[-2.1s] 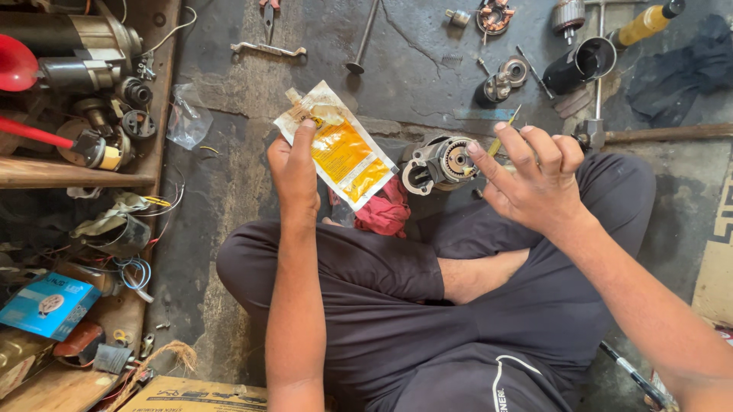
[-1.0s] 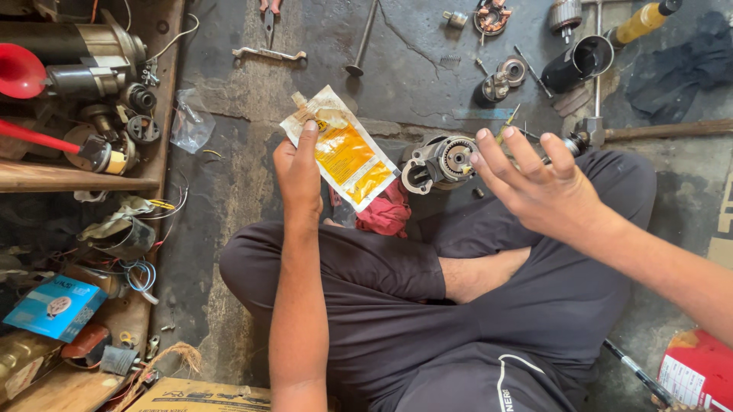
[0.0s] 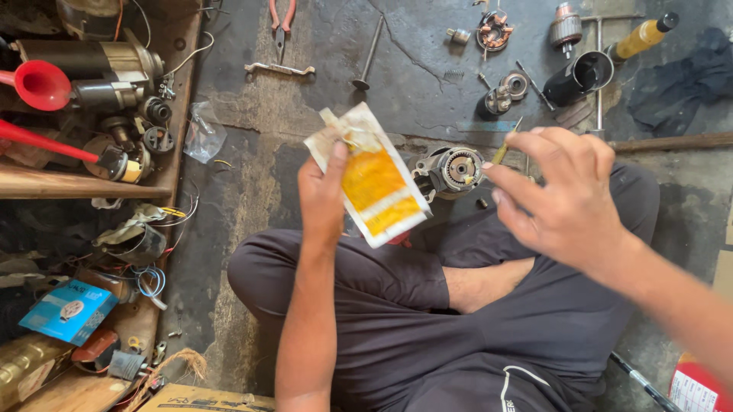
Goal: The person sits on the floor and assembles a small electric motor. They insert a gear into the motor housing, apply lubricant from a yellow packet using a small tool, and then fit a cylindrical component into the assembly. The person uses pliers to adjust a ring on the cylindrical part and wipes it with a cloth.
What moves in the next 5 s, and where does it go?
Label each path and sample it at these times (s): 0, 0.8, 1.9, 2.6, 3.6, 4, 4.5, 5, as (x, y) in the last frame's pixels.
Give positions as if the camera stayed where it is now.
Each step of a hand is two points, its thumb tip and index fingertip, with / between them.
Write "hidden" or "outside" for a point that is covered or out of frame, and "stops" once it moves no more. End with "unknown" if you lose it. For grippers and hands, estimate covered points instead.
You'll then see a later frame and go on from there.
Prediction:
yellow grease packet: (371, 176) (475, 234) (465, 219) (344, 165) (346, 167) (349, 166) (349, 167) (356, 170)
left hand: (339, 148)/(350, 137) (445, 200)/(447, 191) (451, 198)/(453, 191) (303, 154)/(307, 145) (311, 155)/(315, 156) (316, 154)/(319, 152) (319, 156)/(323, 152) (324, 155)/(328, 154)
right hand: (502, 196)/(494, 172) (474, 213)/(495, 139) (471, 238)/(470, 200) (445, 203)/(459, 162) (466, 208)/(476, 175) (443, 207)/(465, 146) (475, 215)/(468, 161) (482, 208)/(471, 171)

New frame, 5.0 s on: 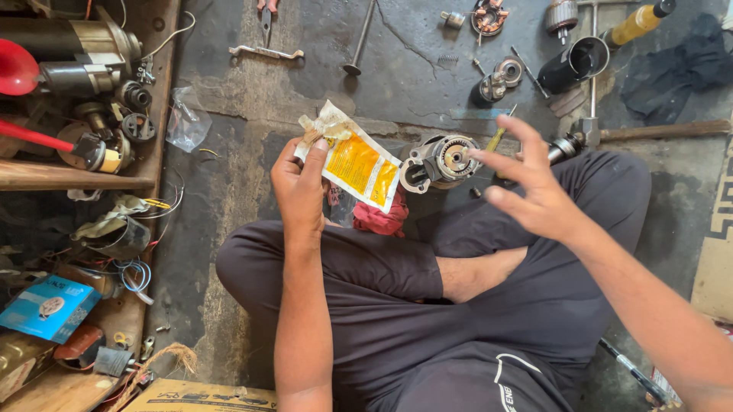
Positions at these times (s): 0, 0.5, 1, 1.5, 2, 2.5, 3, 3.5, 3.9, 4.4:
yellow grease packet: (354, 158) (354, 156) (362, 97) stops
red cloth rag: (380, 214) (380, 214) (386, 207) (428, 248) (455, 243) (451, 210) stops
small metal planet gear: hidden hidden hidden hidden hidden (408, 213) (445, 227) (485, 170) (463, 155) (465, 154)
left hand: (320, 142)/(324, 141) (320, 138)/(324, 138) (330, 110)/(332, 119) (434, 244)/(424, 210) (431, 209)/(431, 210) (390, 188)/(417, 187) (426, 205)/(463, 195) (395, 130)/(410, 146) (347, 94)/(359, 98) (354, 92)/(365, 94)
right hand: (483, 198)/(472, 160) (516, 168)/(483, 140) (394, 239)/(383, 208) (437, 219)/(439, 222) (468, 238)/(467, 234) (500, 213)/(509, 202) (449, 234)/(449, 219) (489, 164)/(486, 140) (464, 164)/(468, 143) (467, 167)/(466, 146)

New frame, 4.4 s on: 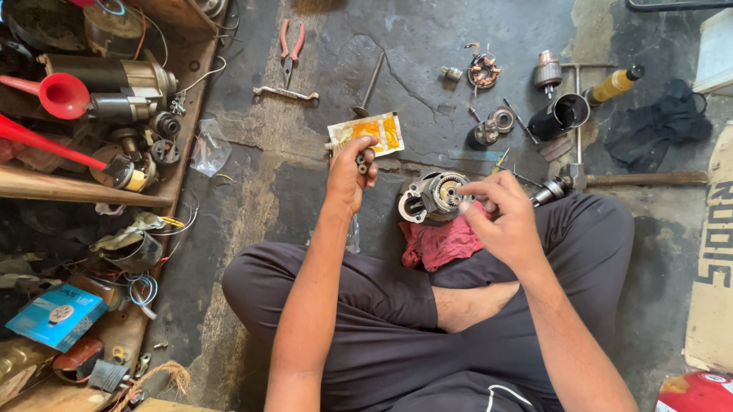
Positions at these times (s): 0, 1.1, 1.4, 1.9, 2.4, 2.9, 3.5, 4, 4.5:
small metal planet gear: (362, 169) (429, 204) (447, 182) (450, 192) (450, 190) hidden hidden hidden hidden
small metal planet gear: (360, 159) (404, 188) (420, 198) (401, 194) (383, 191) (411, 206) (392, 196) (379, 189) (423, 197)
left hand: (364, 138)/(374, 141) (386, 167)/(442, 160) (374, 164)/(430, 157) (328, 157)/(381, 150) (331, 157)/(384, 149) (371, 175)/(426, 162) (398, 195)/(413, 140) (378, 172)/(385, 154) (363, 168)/(424, 150)
right hand: (463, 208)/(462, 190) (433, 203)/(437, 186) (450, 190)/(451, 174) (449, 198)/(453, 188) (466, 205)/(455, 187) (444, 245)/(430, 216) (453, 245)/(441, 234) (467, 227)/(454, 189) (441, 221)/(446, 203)

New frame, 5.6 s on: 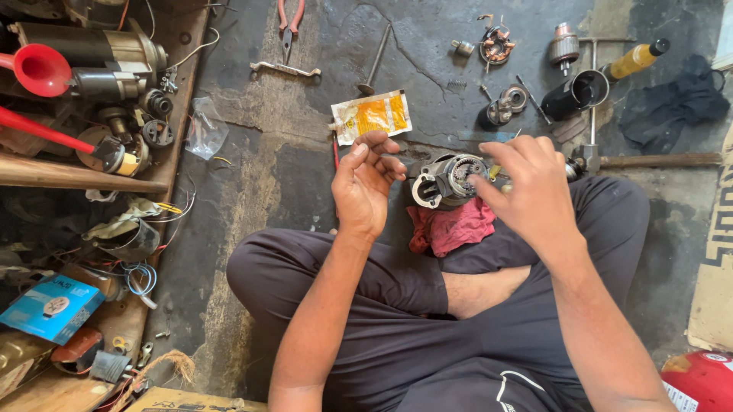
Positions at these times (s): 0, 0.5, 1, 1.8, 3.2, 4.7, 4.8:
metal motor gear housing: (448, 182) (448, 182) (448, 182) (448, 182) (448, 182) (496, 152) (491, 154)
yellow oil bottle with black cap: (636, 59) (636, 59) (636, 59) (636, 59) (636, 59) (646, 48) (668, 40)
left hand: (359, 150)/(380, 136) (366, 150)/(385, 137) (370, 149)/(389, 139) (374, 150)/(391, 140) (379, 148)/(394, 138) (452, 202)/(451, 154) (451, 204)/(451, 155)
right hand: (480, 178)/(485, 154) (498, 187)/(487, 167) (480, 173)/(491, 160) (480, 171)/(487, 155) (502, 195)/(486, 163) (632, 45)/(654, 33) (654, 31)/(672, 23)

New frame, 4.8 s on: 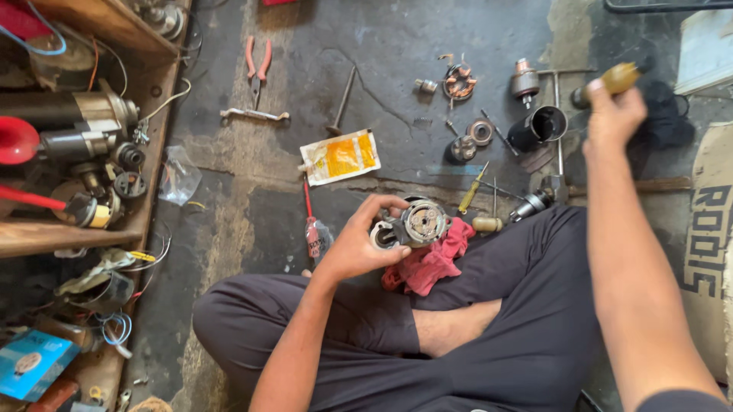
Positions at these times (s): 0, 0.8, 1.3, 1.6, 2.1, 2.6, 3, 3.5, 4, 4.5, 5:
yellow oil bottle with black cap: (610, 84) (477, 211) (476, 206) (476, 205) (481, 206) (479, 207) (480, 221) (484, 223) (486, 224) (485, 223) (480, 216)
left hand: (405, 254)/(402, 207) (416, 252)/(403, 208) stops
right hand: (592, 80)/(607, 72) (496, 218)/(484, 199) (494, 211)/(484, 196) (492, 208)/(486, 194) (502, 211)/(490, 194) (499, 214)/(490, 194) (500, 226)/(490, 208) (509, 230)/(495, 210) (508, 228)/(497, 211) (511, 229)/(495, 210) (498, 223)/(488, 206)

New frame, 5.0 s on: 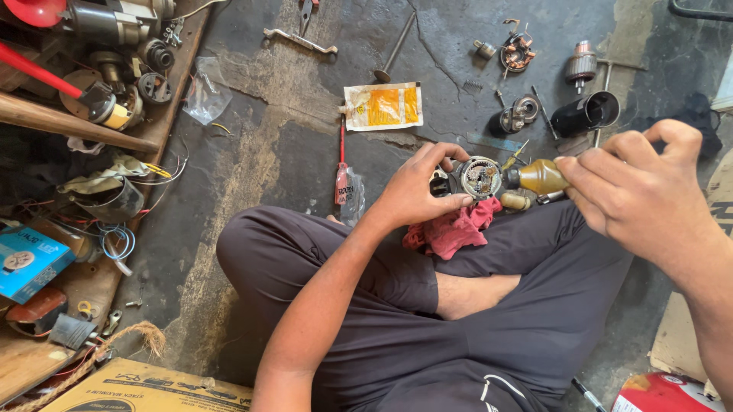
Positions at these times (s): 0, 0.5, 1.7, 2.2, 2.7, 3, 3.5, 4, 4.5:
yellow oil bottle with black cap: (542, 176) (534, 169) (542, 173) (545, 167) (536, 176) (542, 168) (553, 166) (543, 184) (534, 185)
right hand: (570, 181)/(566, 162) (564, 172)/(561, 155) (574, 173)/(571, 156) (575, 172)/(574, 154) (566, 180)/(561, 159) (572, 173)/(572, 153) (581, 169)/(584, 156) (571, 183)/(573, 170) (562, 186)/(563, 174)

